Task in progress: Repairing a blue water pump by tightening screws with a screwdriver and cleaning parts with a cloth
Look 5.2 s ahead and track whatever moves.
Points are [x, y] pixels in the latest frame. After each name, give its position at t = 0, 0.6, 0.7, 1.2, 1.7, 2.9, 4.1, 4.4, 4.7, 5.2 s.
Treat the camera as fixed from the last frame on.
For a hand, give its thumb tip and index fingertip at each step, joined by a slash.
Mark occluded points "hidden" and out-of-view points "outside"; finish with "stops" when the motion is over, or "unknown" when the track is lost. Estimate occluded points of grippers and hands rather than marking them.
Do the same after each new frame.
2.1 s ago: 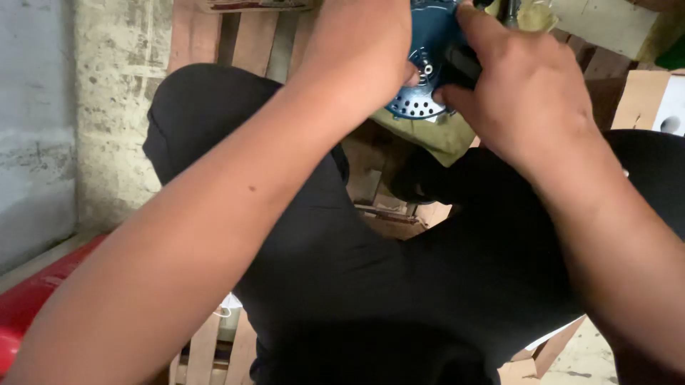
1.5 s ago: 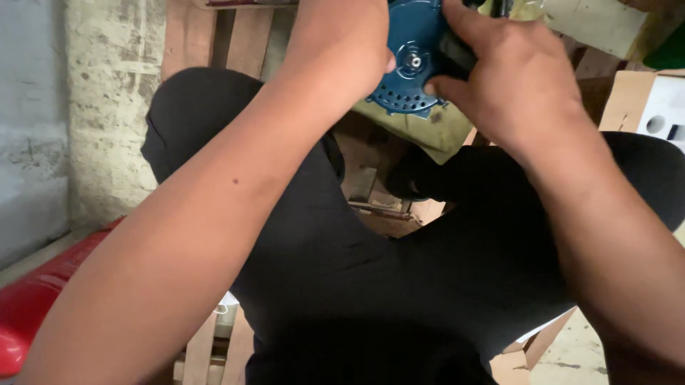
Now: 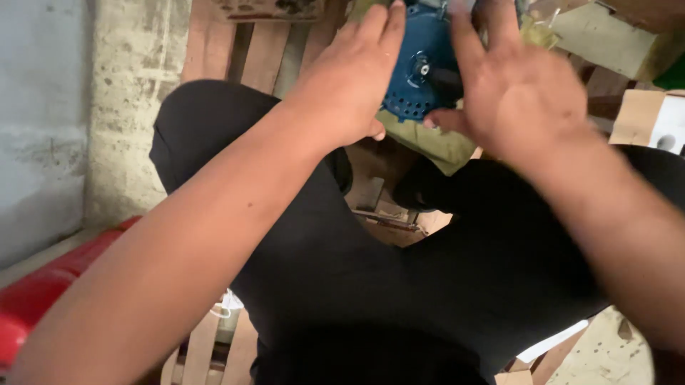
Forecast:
blue water pump: [422, 53] [417, 66] [417, 65] [420, 62] [423, 53] [448, 30] [442, 50] [441, 61] [448, 58] [451, 45]
black-handled screwdriver: [447, 79] [444, 92] [446, 92] [444, 88] [448, 87] outside [478, 91] [472, 97] [473, 97] [655, 22]
left hand: [383, 130]/[402, 4] [379, 126]/[407, 15] [362, 130]/[409, 15] [368, 114]/[401, 25] [365, 109]/[395, 42] [416, 148]/[463, 10] [414, 128]/[455, 10] [412, 128]/[452, 10] [413, 127]/[454, 9] [423, 129]/[463, 6]
right hand: [423, 122]/[461, 4] [422, 131]/[433, 12] [427, 132]/[434, 10] [434, 134]/[438, 9] [437, 134]/[435, 14] [574, 13]/[595, 7] [472, 116]/[488, 84] [468, 120]/[487, 87] [468, 116]/[486, 88] [592, 22]/[607, 21]

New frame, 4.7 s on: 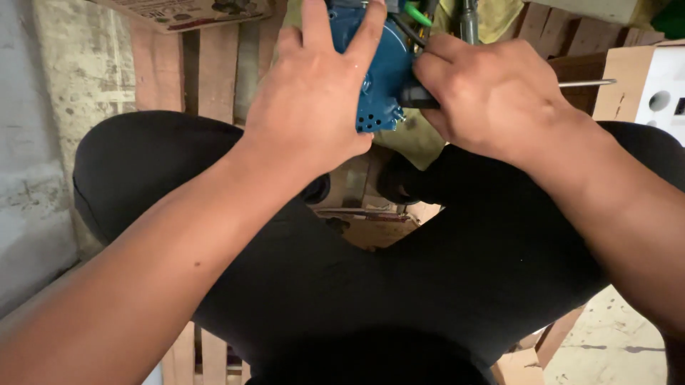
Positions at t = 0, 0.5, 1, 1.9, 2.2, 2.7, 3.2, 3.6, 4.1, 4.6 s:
blue water pump: [385, 56] [384, 43] [380, 24] [375, 12] [378, 14] [379, 14] [385, 17] [391, 28] stops
black-handled screwdriver: [420, 96] outside outside outside outside outside stops
left hand: [364, 135]/[378, 1] [373, 136]/outside [341, 107]/outside [338, 58]/[324, 7] [344, 54]/[316, 15] [347, 58]/outside [342, 44]/[335, 36] [351, 52]/[344, 52] [352, 49]/[346, 49] [352, 54]/[346, 51]
right hand: [424, 113]/[439, 79] outside [513, 6]/outside outside outside outside outside outside outside outside

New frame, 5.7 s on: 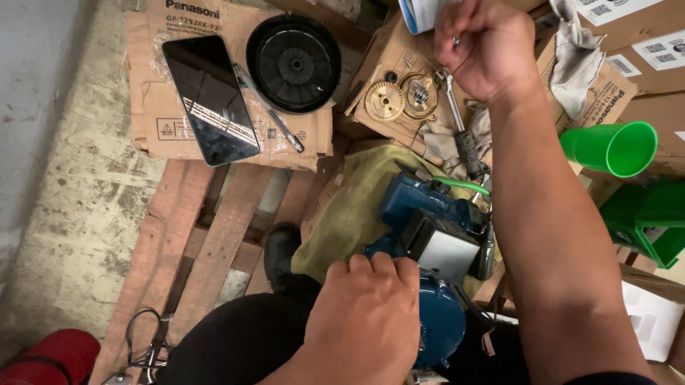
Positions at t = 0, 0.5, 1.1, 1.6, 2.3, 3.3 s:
blue water pump: [433, 262] [435, 259] [444, 301] stops
left hand: [405, 295]/[395, 273] [404, 297]/[393, 269] outside outside outside [400, 288]/[397, 301]
right hand: [462, 28]/[462, 25] [406, 60]/[424, 53] outside outside/[667, 347] [445, 248]/[438, 232] [451, 253]/[449, 242]

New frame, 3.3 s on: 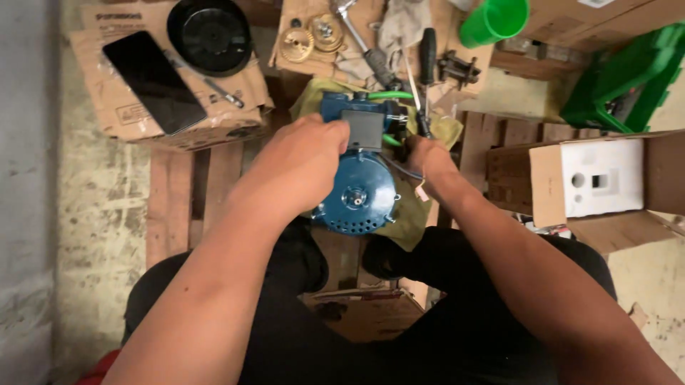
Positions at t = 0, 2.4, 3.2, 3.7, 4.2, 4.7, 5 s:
black and amber screwdriver: [405, 144] [520, 100] [523, 100] [456, 135] [441, 138] [426, 145] [421, 149]
left hand: [327, 153]/[328, 166] [320, 145]/[347, 144] [335, 151]/[350, 142] [321, 137]/[341, 137] [321, 138]/[342, 146] [307, 148]/[341, 149] [307, 148]/[341, 150]
right hand: [404, 156]/[403, 150] [545, 114]/[553, 82] [554, 112]/[557, 77] [486, 145]/[495, 99] [463, 148]/[474, 111] [447, 161]/[453, 121] [439, 164]/[444, 125]

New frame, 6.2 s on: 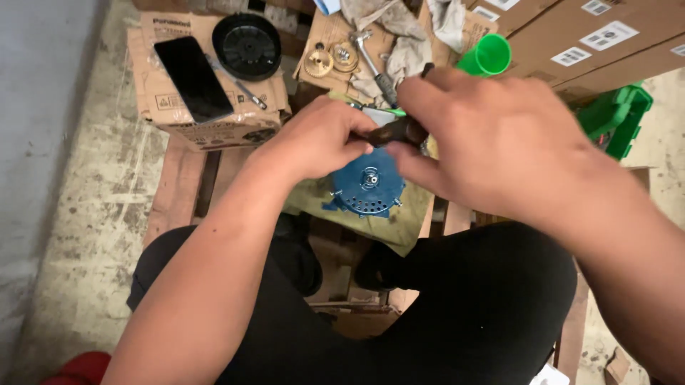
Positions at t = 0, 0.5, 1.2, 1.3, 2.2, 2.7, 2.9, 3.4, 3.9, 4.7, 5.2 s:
black and amber screwdriver: [398, 132] [389, 137] hidden hidden [396, 113] [385, 100] [398, 102] [383, 112] [394, 104] stops
left hand: [365, 147]/[352, 157] [373, 145]/[358, 149] [436, 138]/[451, 120] [459, 141]/[474, 128] [345, 115]/[365, 120] [370, 130]/[348, 136] [375, 136]/[377, 130] [379, 137]/[381, 120] [372, 133]/[377, 121] [364, 123]/[355, 133] [367, 127]/[349, 133]
right hand: [394, 150]/[429, 114] [384, 137]/[407, 112] [295, 75]/[288, 79] [292, 61]/[289, 67] [401, 128]/[422, 94] [383, 116]/[408, 77] [380, 111]/[424, 86] [384, 99]/[418, 78] [388, 112]/[432, 85] [397, 117]/[415, 76] [392, 117]/[406, 75]

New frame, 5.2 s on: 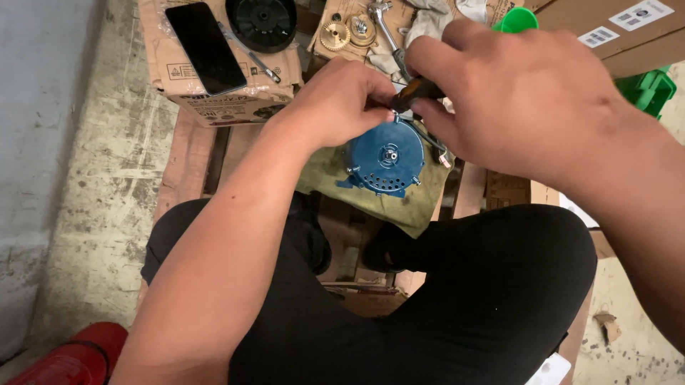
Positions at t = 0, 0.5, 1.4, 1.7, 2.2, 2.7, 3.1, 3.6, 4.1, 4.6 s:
blue water pump: [386, 139] [386, 132] [388, 136] [389, 137] [388, 135] [388, 103] stops
black and amber screwdriver: [417, 92] [414, 94] [406, 111] [412, 109] [426, 80] [459, 104] [487, 101] [477, 148] [468, 155] [463, 152]
left hand: [388, 114]/[370, 120] [368, 156]/[370, 120] [371, 158]/[373, 122] [371, 157]/[373, 122] [371, 156]/[373, 118] [447, 144]/[443, 135] [467, 152]/[457, 130] [447, 161]/[449, 138] [441, 166]/[446, 139] [435, 161]/[444, 138]
right hand: [419, 104]/[437, 59] [417, 103]/[445, 67] [449, 104]/[458, 97] [411, 123]/[458, 106] [404, 84]/[463, 82] [560, 76]/[534, 78] [493, 113]/[453, 109] [498, 118]/[455, 114] [464, 142]/[457, 117] [456, 142]/[450, 120]

